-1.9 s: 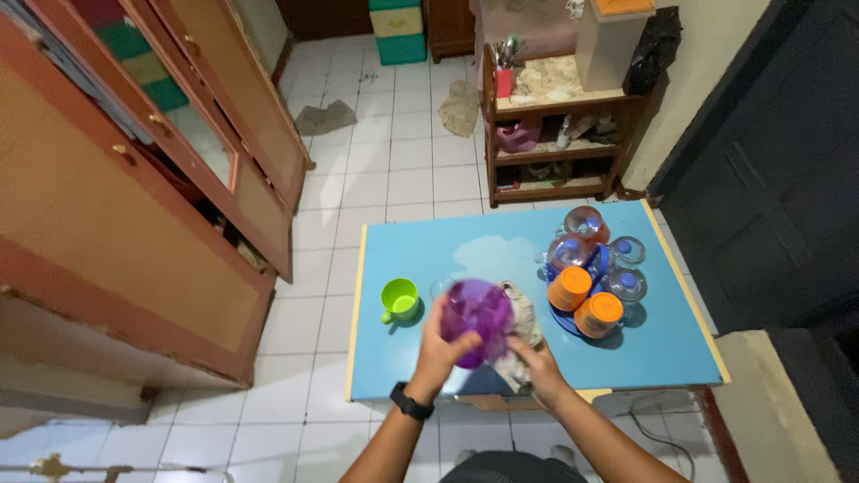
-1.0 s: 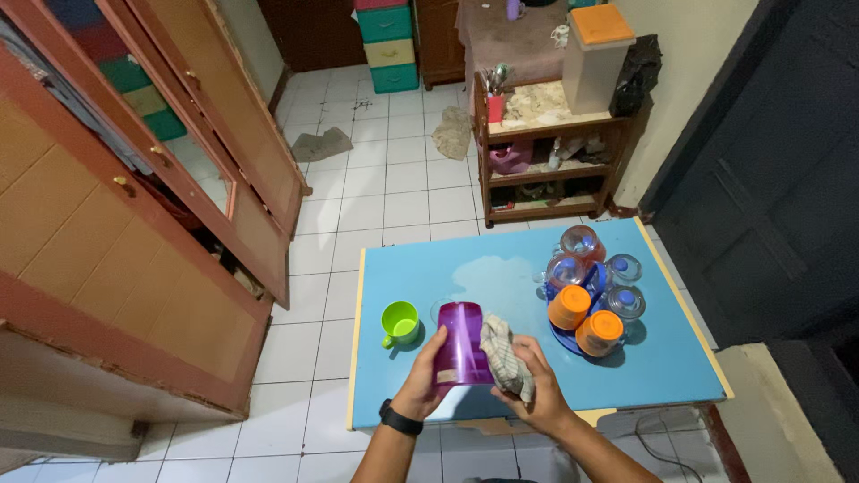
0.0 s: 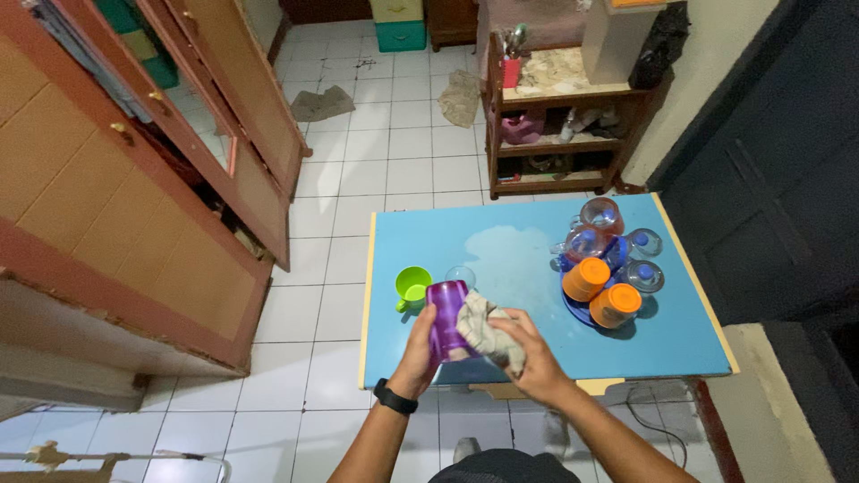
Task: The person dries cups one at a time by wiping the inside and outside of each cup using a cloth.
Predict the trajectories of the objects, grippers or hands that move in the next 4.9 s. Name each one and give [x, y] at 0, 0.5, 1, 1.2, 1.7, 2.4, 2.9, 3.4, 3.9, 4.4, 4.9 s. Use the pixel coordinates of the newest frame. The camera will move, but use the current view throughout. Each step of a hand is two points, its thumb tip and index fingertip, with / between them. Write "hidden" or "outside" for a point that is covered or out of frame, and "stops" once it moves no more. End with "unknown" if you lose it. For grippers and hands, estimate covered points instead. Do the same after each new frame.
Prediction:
translucent purple plastic cup: [450, 321] [444, 320] [444, 330] [461, 344] [461, 334] [450, 323] [464, 334] [471, 327] [492, 319] [552, 320] [556, 325]
off-white checked cloth: [489, 333] [479, 330] [475, 330] [482, 310] [482, 310] [481, 326] [489, 317] [498, 317] [519, 295] [566, 292] [588, 278]
left hand: [431, 305]/[454, 298] [436, 310]/[444, 295] [433, 316]/[447, 301] [454, 329]/[459, 309] [445, 324]/[455, 308] [435, 312]/[450, 294] [448, 319]/[462, 309] [457, 315]/[465, 316] [476, 306]/[485, 309] [568, 352]/[548, 283] [538, 287]/[522, 273]
right hand: [496, 360]/[488, 322] [477, 380]/[480, 322] [490, 364]/[471, 323] [493, 342]/[483, 300] [485, 346]/[479, 306] [482, 359]/[488, 317] [495, 350]/[491, 309] [495, 348]/[500, 310] [517, 325]/[524, 286] [571, 319]/[550, 320] [580, 303]/[596, 271]

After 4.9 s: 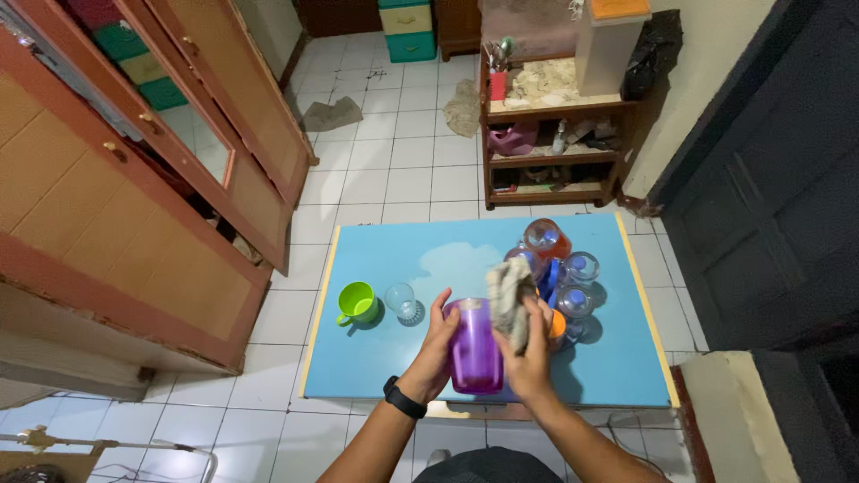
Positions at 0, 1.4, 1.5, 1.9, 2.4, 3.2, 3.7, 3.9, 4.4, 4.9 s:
translucent purple plastic cup: [474, 346] [501, 337] [484, 326] [471, 339] [436, 327] [441, 330] [481, 303] [458, 307] [437, 320] [427, 310]
off-white checked cloth: [510, 301] [543, 327] [529, 337] [514, 316] [483, 312] [482, 322] [521, 279] [503, 289] [476, 321] [462, 332]
left hand: [452, 308]/[452, 291] [496, 325]/[497, 304] [478, 314]/[480, 297] [462, 326]/[470, 310] [429, 320]/[430, 297] [429, 366]/[430, 299] [432, 313]/[435, 297] [428, 309]/[459, 301] [437, 326]/[439, 299] [413, 294]/[426, 299]
right hand: [498, 326]/[519, 293] [540, 352]/[554, 311] [528, 363]/[536, 324] [507, 344]/[520, 308] [475, 350]/[481, 312] [490, 318]/[466, 315] [500, 309]/[507, 286] [494, 314]/[523, 281] [498, 356]/[476, 317] [471, 357]/[465, 323]

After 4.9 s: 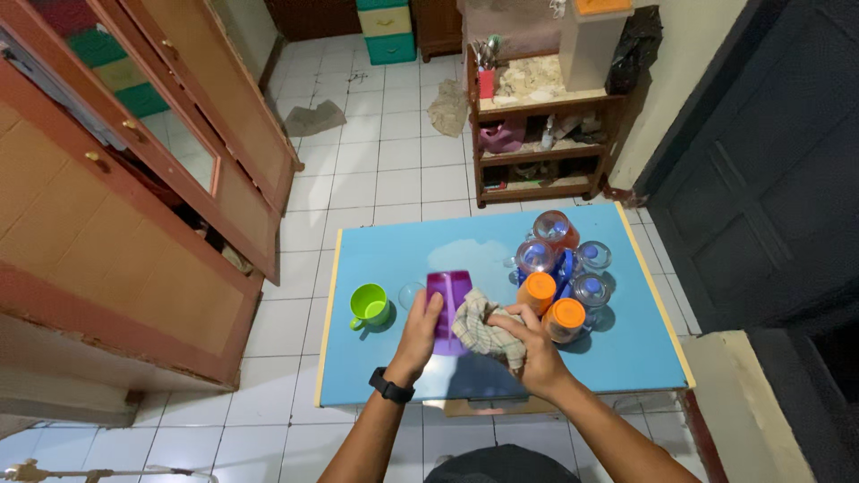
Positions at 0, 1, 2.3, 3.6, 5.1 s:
translucent purple plastic cup: [450, 311] [446, 312] [430, 330] [457, 334] [443, 311]
off-white checked cloth: [487, 330] [483, 336] [460, 322] [495, 326] [489, 342]
left hand: [436, 296]/[446, 300] [433, 298]/[442, 294] [418, 325]/[428, 311] [469, 357]/[440, 299] [428, 301]/[431, 291]
right hand: [498, 355]/[491, 320] [499, 365]/[490, 324] [471, 355]/[460, 314] [489, 327]/[472, 327] [499, 372]/[494, 334]

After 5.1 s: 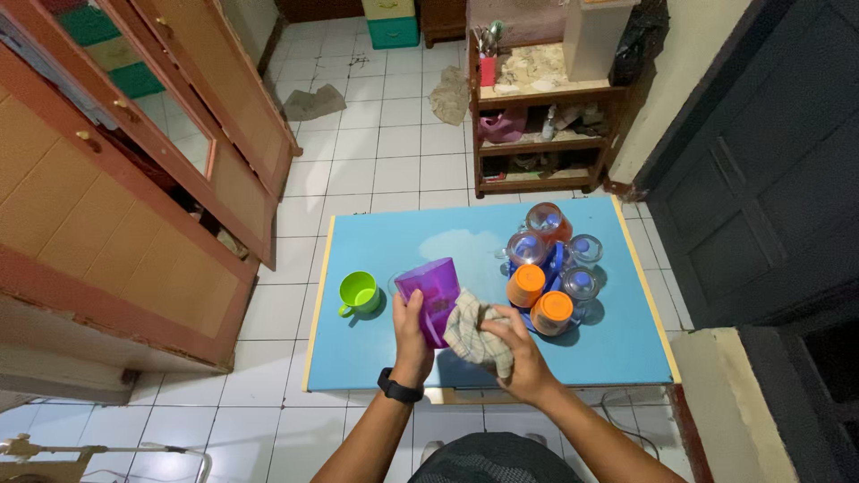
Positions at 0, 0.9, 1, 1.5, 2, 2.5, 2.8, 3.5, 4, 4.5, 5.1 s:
translucent purple plastic cup: [431, 302] [454, 309] [446, 305] [441, 308] [442, 307] [456, 320] [480, 322] [507, 316] [465, 317] [457, 322] [473, 325]
off-white checked cloth: [476, 334] [495, 319] [491, 328] [489, 333] [494, 327] [506, 319] [530, 323] [554, 291] [508, 317] [493, 327] [507, 298]
left hand: [416, 291]/[420, 281] [447, 298]/[438, 282] [438, 295]/[432, 279] [424, 292]/[427, 280] [436, 301]/[426, 278] [462, 323]/[444, 283] [492, 362]/[469, 286] [458, 317]/[489, 317] [460, 310]/[468, 292] [440, 305]/[456, 305] [459, 307]/[471, 308]
right hand: [485, 364]/[481, 326] [502, 351]/[505, 310] [498, 358]/[498, 318] [498, 363]/[497, 320] [495, 355]/[509, 309] [495, 342]/[512, 304] [522, 344]/[519, 327] [533, 323]/[546, 299] [516, 352]/[509, 312] [503, 360]/[493, 320] [506, 336]/[504, 294]

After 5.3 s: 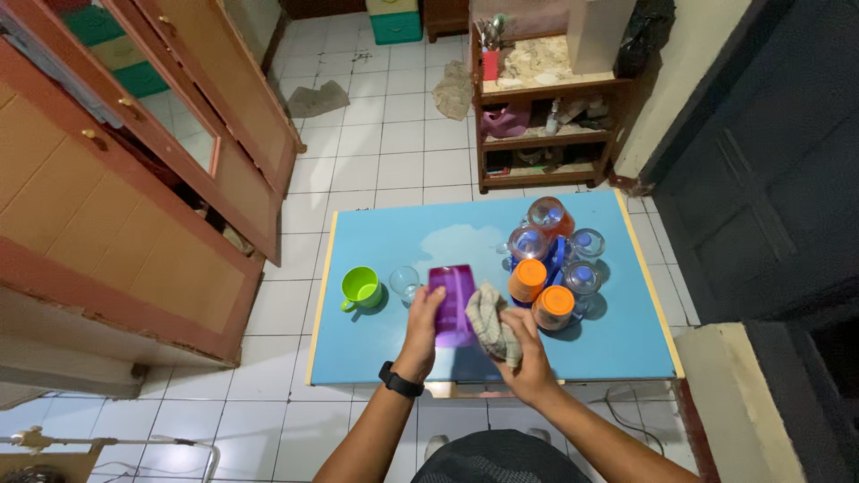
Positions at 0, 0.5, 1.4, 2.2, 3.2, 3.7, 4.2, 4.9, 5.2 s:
translucent purple plastic cup: [452, 306] [456, 305] [515, 344] [467, 322] [474, 314] [467, 307] [464, 307] [501, 329] [516, 325]
off-white checked cloth: [493, 323] [496, 321] [515, 293] [501, 311] [511, 304] [505, 310] [507, 308] [533, 299] [543, 286]
left hand: [440, 290]/[447, 290] [444, 288]/[453, 288] [515, 399]/[510, 313] [471, 307]/[445, 288] [472, 312]/[467, 284] [468, 305]/[463, 277] [454, 298]/[457, 275] [500, 371]/[498, 293] [518, 366]/[493, 277]
right hand: [494, 348]/[501, 309] [500, 348]/[506, 306] [524, 322]/[503, 320] [496, 330]/[512, 304] [504, 334]/[517, 297] [502, 337]/[514, 303] [500, 336]/[515, 299] [545, 326]/[515, 321] [536, 336]/[526, 326]

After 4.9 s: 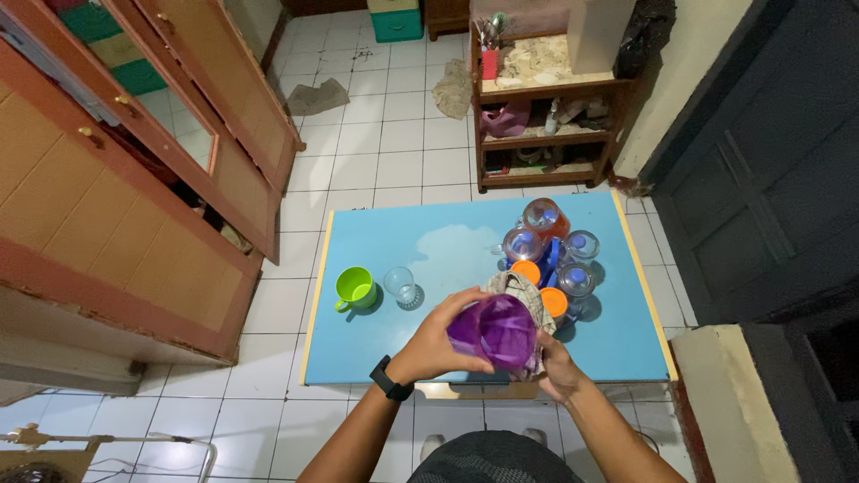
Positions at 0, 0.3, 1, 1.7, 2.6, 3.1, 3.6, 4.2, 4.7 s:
translucent purple plastic cup: [493, 333] [510, 328] [518, 309] [547, 316] [603, 283] [617, 265] [500, 252] [446, 329] [452, 326]
off-white checked cloth: [526, 302] [538, 289] [567, 325] [589, 315] [638, 299] [637, 284] [524, 287] [458, 293] [473, 293]
left hand: [490, 376]/[489, 297] [508, 370]/[484, 281] [508, 293]/[515, 283] [548, 301]/[539, 294] [587, 312]/[619, 249] [602, 291]/[639, 229] [500, 252]/[498, 231] [433, 286]/[456, 282] [441, 297]/[448, 295]
right hand: [538, 329]/[509, 323] [530, 339]/[519, 328] [558, 363]/[571, 312] [582, 351]/[595, 309] [651, 278]/[606, 283] [659, 262]/[606, 261] [524, 310]/[543, 280] [459, 328]/[463, 286] [465, 329]/[470, 290]

